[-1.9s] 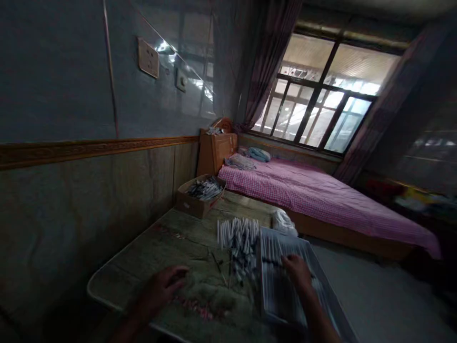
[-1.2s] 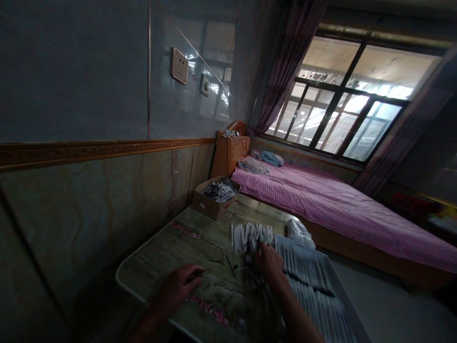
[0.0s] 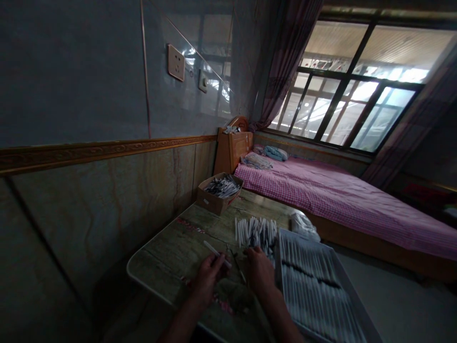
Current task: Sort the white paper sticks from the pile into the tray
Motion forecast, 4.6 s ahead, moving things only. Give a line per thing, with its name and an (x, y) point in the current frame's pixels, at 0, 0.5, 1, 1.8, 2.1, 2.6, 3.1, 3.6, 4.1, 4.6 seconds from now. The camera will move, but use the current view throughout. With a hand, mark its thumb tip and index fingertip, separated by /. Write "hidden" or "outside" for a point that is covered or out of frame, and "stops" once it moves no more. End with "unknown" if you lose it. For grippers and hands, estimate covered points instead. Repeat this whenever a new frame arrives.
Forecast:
white pen-like stick: (216, 252) (214, 254) (213, 254) (209, 251) (210, 253) (215, 256) (216, 260) (218, 261) (221, 262) (219, 265)
thin pen refill: hidden (248, 267) (242, 260) (234, 256) (231, 253) hidden hidden hidden hidden hidden
left hand: (225, 255)/(226, 259) (221, 253)/(218, 257) (218, 251)/(217, 255) (213, 253)/(212, 253) (214, 254)/(213, 254) (219, 257)/(217, 256) (222, 261)/(218, 259) (224, 262)/(220, 260) (228, 262)/(225, 261) (231, 268)/(225, 265)
right hand: (247, 259)/(243, 260) (255, 250)/(251, 250) (256, 264)/(256, 261) (243, 264)/(236, 253) (240, 258)/(236, 258) (241, 265)/(237, 264) (236, 269)/(233, 266) (236, 269)/(233, 266) (238, 268)/(235, 266) (237, 278)/(232, 272)

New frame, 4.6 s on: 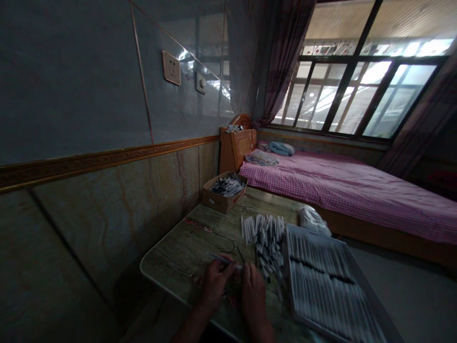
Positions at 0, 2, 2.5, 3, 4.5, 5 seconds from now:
white pen-like stick: (226, 261) (263, 267) (262, 262) (262, 258) (242, 264) (281, 260)
left hand: (237, 264)/(232, 262) (254, 274)/(264, 273) (262, 265)/(266, 266) (240, 242)/(237, 239) (232, 247)/(231, 244) (234, 246)/(232, 240)
right hand: (245, 274)/(240, 268) (278, 282)/(270, 293) unknown

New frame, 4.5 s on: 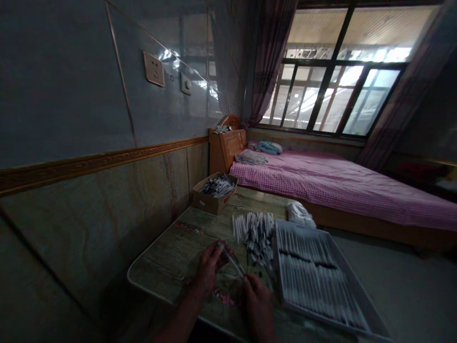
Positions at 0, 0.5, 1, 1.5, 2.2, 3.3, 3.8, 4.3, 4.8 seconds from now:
white pen-like stick: (233, 262) (269, 255) (304, 249) (301, 252) hidden hidden hidden hidden hidden
white pen-like stick: hidden hidden hidden hidden hidden (239, 224) (236, 224) (212, 245) (207, 243)
thin pen refill: hidden (241, 268) (241, 268) (241, 268) hidden hidden hidden hidden (234, 259)
left hand: (223, 246)/(222, 243) (225, 245)/(223, 239) (231, 250)/(230, 246) (232, 251)/(231, 248) (232, 252)/(233, 249) (231, 252)/(232, 249) (226, 245)/(227, 243) (219, 243)/(221, 246) (212, 241)/(211, 245)

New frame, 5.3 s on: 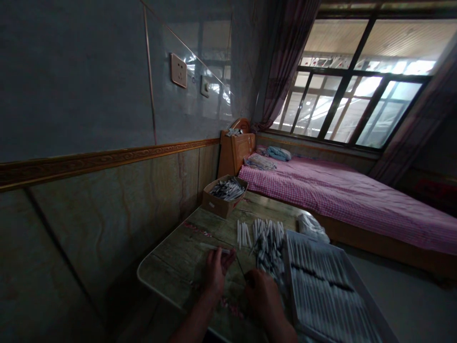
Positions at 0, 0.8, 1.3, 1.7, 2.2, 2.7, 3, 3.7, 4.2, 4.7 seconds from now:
white pen-like stick: (217, 249) (229, 248) (228, 248) (230, 251) (231, 252) (231, 252) (232, 252) (232, 253) (235, 254) (234, 257)
thin pen refill: (241, 267) (242, 253) hidden hidden hidden hidden hidden hidden hidden hidden
left hand: (223, 246)/(221, 251) (234, 249)/(232, 252) (233, 248)/(230, 251) (238, 254)/(235, 253) (238, 254)/(236, 252) (239, 253)/(236, 252) (239, 253)/(236, 252) (239, 255)/(235, 253) (242, 257)/(237, 254) (246, 261)/(241, 260)
right hand: (254, 285)/(245, 283) (252, 257)/(247, 255) (274, 274)/(270, 275) (266, 272)/(261, 275) (249, 265)/(244, 261) (252, 266)/(246, 258) (255, 262)/(251, 260) (252, 262)/(249, 258) (252, 262)/(249, 259) (255, 270)/(247, 272)

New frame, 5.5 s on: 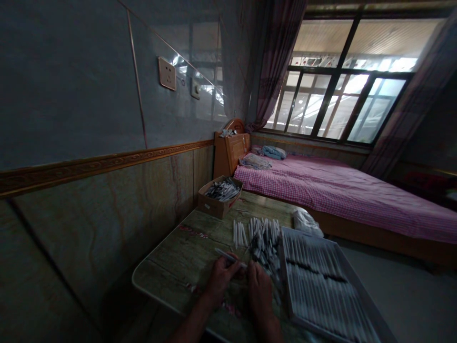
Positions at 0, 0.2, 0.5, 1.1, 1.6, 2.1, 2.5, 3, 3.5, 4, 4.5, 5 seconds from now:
white pen-like stick: (231, 258) (230, 257) (230, 257) (232, 259) (260, 248) (280, 249) (274, 249) (240, 260) stops
left hand: (242, 261)/(237, 260) (241, 260)/(237, 259) (242, 261)/(237, 259) (245, 264)/(239, 264) (260, 280)/(269, 281) (279, 299)/(287, 300) (264, 273)/(273, 266) (228, 250)/(224, 244) (227, 251)/(223, 248) (226, 250)/(223, 248) (225, 249)/(221, 248) (229, 250)/(226, 247)
right hand: (251, 264)/(246, 275) (251, 264)/(247, 273) (250, 264)/(246, 275) (248, 265)/(244, 276) (274, 265)/(271, 260) (295, 269)/(293, 263) (290, 265)/(287, 264) (258, 272)/(256, 270) (257, 273)/(256, 271) (255, 277)/(253, 275) (254, 278)/(252, 276) (253, 280)/(248, 273)

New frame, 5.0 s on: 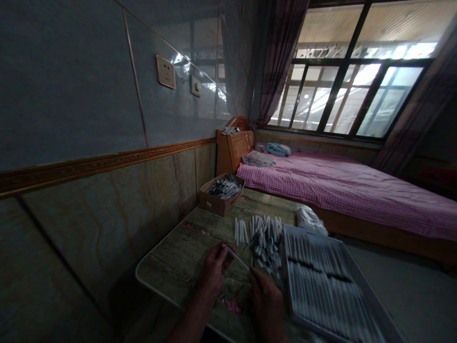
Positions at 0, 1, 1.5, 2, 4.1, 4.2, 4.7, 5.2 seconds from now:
white pen-like stick: (239, 259) (278, 252) (316, 259) (313, 261) hidden hidden hidden hidden
pile of white and grey sticks: (266, 243) (266, 243) (266, 243) (266, 243) (261, 239) (260, 240) (258, 236) (258, 237)
left hand: (228, 247)/(226, 244) (232, 249)/(230, 242) (240, 255)/(237, 248) (240, 255)/(239, 250) (281, 279)/(286, 265) (285, 279)/(286, 267) (259, 269)/(266, 264) (239, 265)/(249, 263)
right hand: (253, 277)/(248, 271) (286, 262)/(282, 264) (321, 262)/(319, 268) (319, 260)/(317, 261) (296, 316)/(289, 300) (295, 316)/(290, 300) (298, 320)/(291, 302) (263, 274)/(256, 255)

